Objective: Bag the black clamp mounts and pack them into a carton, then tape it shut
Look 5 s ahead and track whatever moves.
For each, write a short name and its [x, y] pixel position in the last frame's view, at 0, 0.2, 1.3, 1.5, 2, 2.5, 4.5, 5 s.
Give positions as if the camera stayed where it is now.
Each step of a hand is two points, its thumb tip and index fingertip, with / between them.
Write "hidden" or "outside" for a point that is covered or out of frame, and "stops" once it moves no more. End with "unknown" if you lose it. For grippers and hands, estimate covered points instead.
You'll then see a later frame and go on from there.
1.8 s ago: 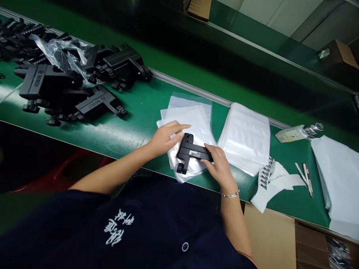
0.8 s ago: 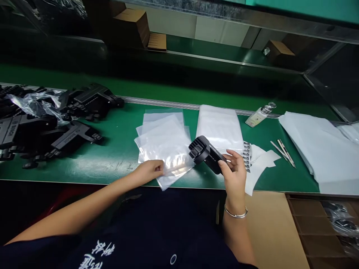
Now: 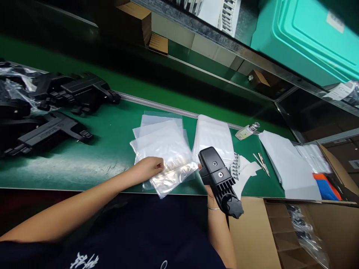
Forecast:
black clamp mount: [219, 179] [183, 183] [190, 187] [192, 187] [192, 162] [195, 176] hidden hidden
clear plastic bag: [169, 166] [169, 158] [172, 167] [170, 164] [176, 164] [201, 193] hidden hidden
left hand: [162, 169]/[161, 172] [165, 166]/[167, 169] [171, 169]/[169, 173] [170, 168]/[171, 170] [180, 174]/[186, 169] [195, 189]/[206, 178] [200, 183]/[202, 176] outside
right hand: [206, 168]/[203, 159] [200, 182]/[200, 166] unknown

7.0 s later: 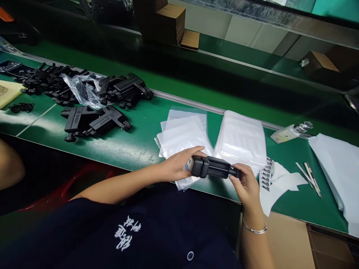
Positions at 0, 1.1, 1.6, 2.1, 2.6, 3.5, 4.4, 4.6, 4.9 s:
black clamp mount: [212, 167] [197, 157] [200, 154] [203, 156] [189, 139] [199, 161] [192, 155] [187, 160] [191, 155]
left hand: [196, 172]/[206, 148] [191, 150]/[188, 140] [191, 147]/[191, 138] [196, 147]/[194, 138] [175, 125]/[180, 133] [194, 147]/[200, 135] [186, 142]/[190, 150] [192, 144]/[196, 152] [192, 139]/[194, 146]
right hand: [231, 175]/[233, 165] [234, 168]/[225, 157] [223, 159]/[218, 158] [223, 158]/[220, 157] [195, 174]/[191, 163] [211, 164]/[205, 156] [198, 162]/[206, 155] [186, 167]/[197, 155] [249, 179]/[253, 168]

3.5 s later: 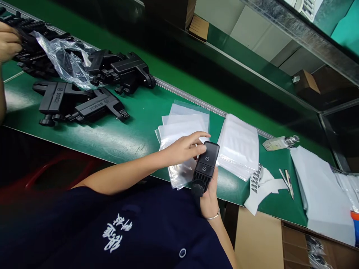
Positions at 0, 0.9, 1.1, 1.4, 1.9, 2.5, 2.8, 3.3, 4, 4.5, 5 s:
black clamp mount: [205, 166] [197, 157] [191, 162] [194, 156] [194, 152] [194, 152] [194, 152] [194, 152] [196, 160] stops
white strip of barcode labels: [255, 188] [255, 188] [255, 188] [255, 188] [257, 188] [256, 194] [256, 195] [263, 198] [261, 188] stops
small barcode label: hidden hidden hidden hidden [256, 190] [255, 196] [256, 199] [274, 213] [202, 163] [200, 162] [200, 162]
left hand: [206, 153]/[210, 139] [190, 143]/[193, 152] [195, 146]/[199, 154] [197, 141]/[196, 147] [230, 171]/[228, 166] [254, 194]/[254, 193] [256, 196]/[255, 195] [249, 203]/[254, 185] [192, 153]/[197, 145] stops
right hand: [215, 169]/[208, 160] [205, 167]/[213, 160] [194, 171]/[205, 160] [247, 186]/[251, 175] [258, 198]/[258, 192] [259, 202]/[257, 199] [258, 206]/[254, 203] [276, 219]/[271, 217] [207, 160]/[206, 165] [204, 159]/[205, 164] [204, 159]/[205, 164]

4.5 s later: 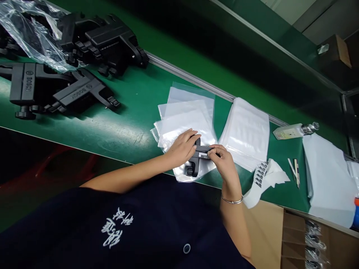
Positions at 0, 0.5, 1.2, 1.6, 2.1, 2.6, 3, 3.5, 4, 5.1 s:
black clamp mount: [199, 152] [199, 153] [201, 155] [205, 155] stops
white wiping cloth: [276, 173] [276, 173] [276, 173] [276, 173] [272, 173] [312, 141] [299, 132] [258, 139] [213, 151] [235, 155]
left hand: [195, 146]/[201, 137] [195, 146]/[201, 137] [202, 161]/[199, 159] [201, 161]/[212, 159] [198, 162]/[210, 158] [198, 162]/[207, 157] stops
right hand: [208, 152]/[209, 157] [208, 152]/[209, 157] [247, 165]/[243, 160] [306, 175]/[298, 173] [278, 172]/[286, 178] [332, 139]/[330, 142] [306, 132]/[310, 129] [268, 141]/[263, 137] [219, 146]/[217, 148] [240, 148]/[237, 149]

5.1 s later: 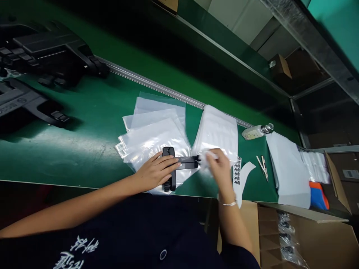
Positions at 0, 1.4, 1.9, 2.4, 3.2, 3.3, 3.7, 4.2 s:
black clamp mount: [177, 164] [183, 163] [186, 163] [170, 167] [165, 161] [165, 161] [165, 158] [168, 149]
small barcode label: hidden [181, 170] [188, 169] [169, 177] [166, 168] [165, 167] [166, 162] [168, 155]
white wiping cloth: [206, 160] [255, 162] [255, 162] [255, 162] [255, 162] [255, 162] [255, 162] [254, 159]
right hand: [209, 153]/[208, 154] [196, 170]/[193, 162] [203, 172]/[207, 164] [191, 174]/[196, 166] [181, 161]/[185, 144] [183, 160]/[186, 144] [218, 161]/[217, 149] [259, 163]/[260, 167]

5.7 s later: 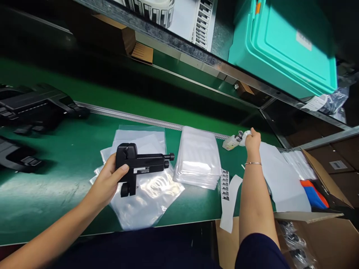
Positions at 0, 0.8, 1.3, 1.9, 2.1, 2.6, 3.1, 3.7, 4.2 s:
black clamp mount: [139, 164] [150, 167] [145, 170] [145, 172] [142, 171] [150, 174] [159, 181] [151, 187] [148, 192]
small barcode label: [141, 170] hidden hidden [149, 177] [144, 177] [151, 178] [161, 185] [153, 193] [148, 198]
white wiping cloth: [246, 137] [159, 164] [159, 165] [176, 166] [217, 166] [233, 161] stops
left hand: [129, 161]/[128, 153] [143, 167]/[141, 156] [141, 172]/[137, 160] [133, 173]/[135, 162] [126, 171]/[131, 161] [138, 170]/[141, 163] [141, 179]/[150, 168] [134, 184]/[147, 163] [131, 186]/[143, 164]
right hand: [248, 133]/[250, 128] [165, 162]/[163, 162] [163, 163]/[161, 163] [180, 162]/[180, 162] [223, 160]/[225, 160] [208, 172]/[210, 160] [171, 192]/[183, 170] [165, 202]/[183, 181] [159, 207]/[167, 185]

